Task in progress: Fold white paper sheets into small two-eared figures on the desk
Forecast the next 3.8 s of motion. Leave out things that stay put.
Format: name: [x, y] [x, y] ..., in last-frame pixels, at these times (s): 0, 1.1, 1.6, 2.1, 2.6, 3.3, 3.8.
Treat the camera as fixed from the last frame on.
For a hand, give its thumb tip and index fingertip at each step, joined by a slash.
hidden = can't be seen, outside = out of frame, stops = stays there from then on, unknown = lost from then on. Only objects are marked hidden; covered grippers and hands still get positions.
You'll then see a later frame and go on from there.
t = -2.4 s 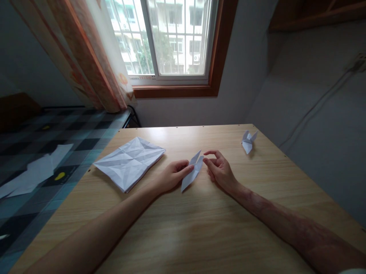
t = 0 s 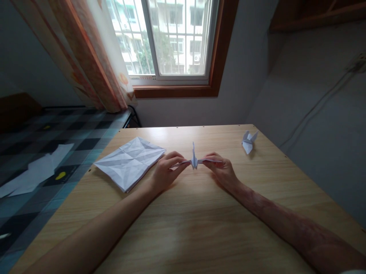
white folded paper figure: [194, 161] [193, 161] [195, 166] [196, 169] [219, 143] [231, 141] [233, 141]
right hand: [203, 162]/[202, 162] [202, 164]/[204, 161] [203, 160]/[201, 157] [199, 167]/[197, 166] [220, 141]/[222, 143] [238, 142]/[239, 140] [211, 158]/[213, 150]

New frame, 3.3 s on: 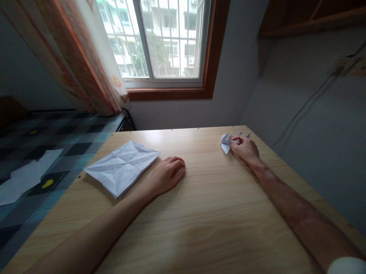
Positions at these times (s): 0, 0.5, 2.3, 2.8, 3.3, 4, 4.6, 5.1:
creased white paper sheet: [123, 164] [123, 164] [127, 153] [131, 154] [155, 160] [191, 168] [189, 166] [185, 164]
stack of creased white paper sheets: [122, 167] [122, 167] [125, 163] [128, 159] stops
left hand: [184, 172]/[186, 170] [184, 172]/[186, 170] [141, 166]/[141, 167] [147, 161]/[137, 161] unknown
right hand: [233, 144]/[234, 141] [206, 160]/[207, 152] [199, 172]/[194, 161] [199, 172]/[194, 161] [205, 158]/[203, 151] [200, 170]/[193, 158] [202, 173]/[192, 162] [211, 197]/[194, 167]

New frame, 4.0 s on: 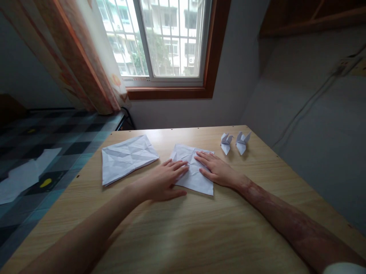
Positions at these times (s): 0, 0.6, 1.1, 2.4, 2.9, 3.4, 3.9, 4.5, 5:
creased white paper sheet: [191, 168] [189, 165] [185, 164] [188, 162] [189, 161] [189, 159] [189, 166] [193, 168] [189, 168]
left hand: [186, 194]/[191, 170] [169, 184]/[177, 175] [167, 169]/[159, 176] [183, 179]/[189, 163] [182, 174]/[180, 158] [178, 170]/[177, 170] [176, 159]/[173, 154] [186, 176]/[190, 171] [188, 180]/[192, 167]
right hand: [200, 170]/[193, 158] [202, 173]/[192, 162] [211, 197]/[193, 167] [198, 174]/[192, 158] [198, 171]/[198, 153] [206, 164]/[199, 161] [204, 160]/[202, 156] [204, 164]/[202, 153] [202, 171]/[191, 165]

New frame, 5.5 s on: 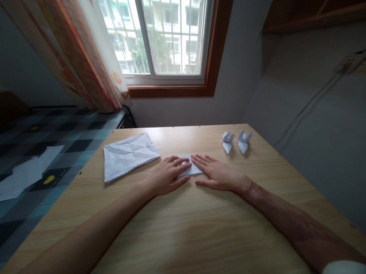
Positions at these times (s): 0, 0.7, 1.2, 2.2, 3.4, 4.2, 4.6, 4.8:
left hand: [189, 179]/[193, 166] [186, 172]/[187, 163] [183, 175]/[190, 175] [180, 164]/[179, 167] [183, 171]/[191, 165] [182, 172]/[190, 160] [189, 180]/[189, 161] [188, 176]/[190, 163]
right hand: [196, 184]/[189, 160] [199, 181]/[193, 178] [203, 168]/[192, 164] [199, 173]/[195, 160] [202, 167]/[192, 155] [195, 185]/[186, 165] [198, 177]/[195, 180] [198, 177]/[195, 174]

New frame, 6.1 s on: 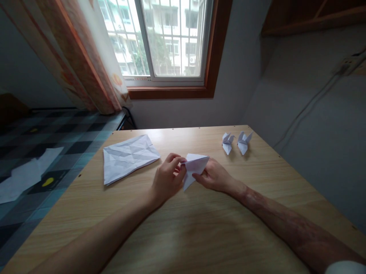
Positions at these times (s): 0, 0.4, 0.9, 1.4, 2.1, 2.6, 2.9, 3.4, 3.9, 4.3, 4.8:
creased white paper sheet: [194, 167] [194, 168] [194, 166] [192, 170] [192, 171] [187, 170] [187, 171] [188, 172] [190, 174] [191, 174] [193, 176]
left hand: [184, 166]/[187, 165] [187, 170]/[185, 171] [184, 167]/[180, 158] [184, 166]/[184, 159] [183, 166]/[182, 169] [183, 164]/[181, 166] [181, 164]/[183, 166] [178, 167]/[182, 164] [179, 175]/[190, 164] [186, 182]/[191, 162] [190, 177]/[193, 176]

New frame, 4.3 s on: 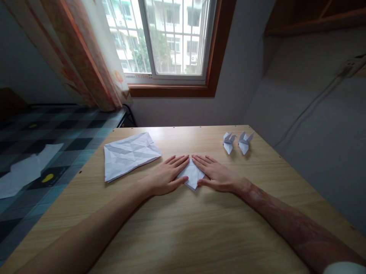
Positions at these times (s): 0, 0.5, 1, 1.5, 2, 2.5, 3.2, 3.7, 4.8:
left hand: [187, 180]/[192, 160] [191, 175]/[194, 174] [186, 170]/[189, 171] [186, 175]/[194, 163] [185, 168]/[189, 165] [188, 172]/[187, 171] [186, 171]/[186, 170] [187, 175]/[194, 173] [185, 174]/[193, 164]
right hand: [196, 184]/[189, 159] [199, 170]/[191, 166] [198, 174]/[199, 173] [203, 166]/[199, 168] [201, 168]/[201, 166] [200, 170]/[207, 173] [200, 167]/[205, 163] [202, 166]/[203, 163] [199, 170]/[189, 167]

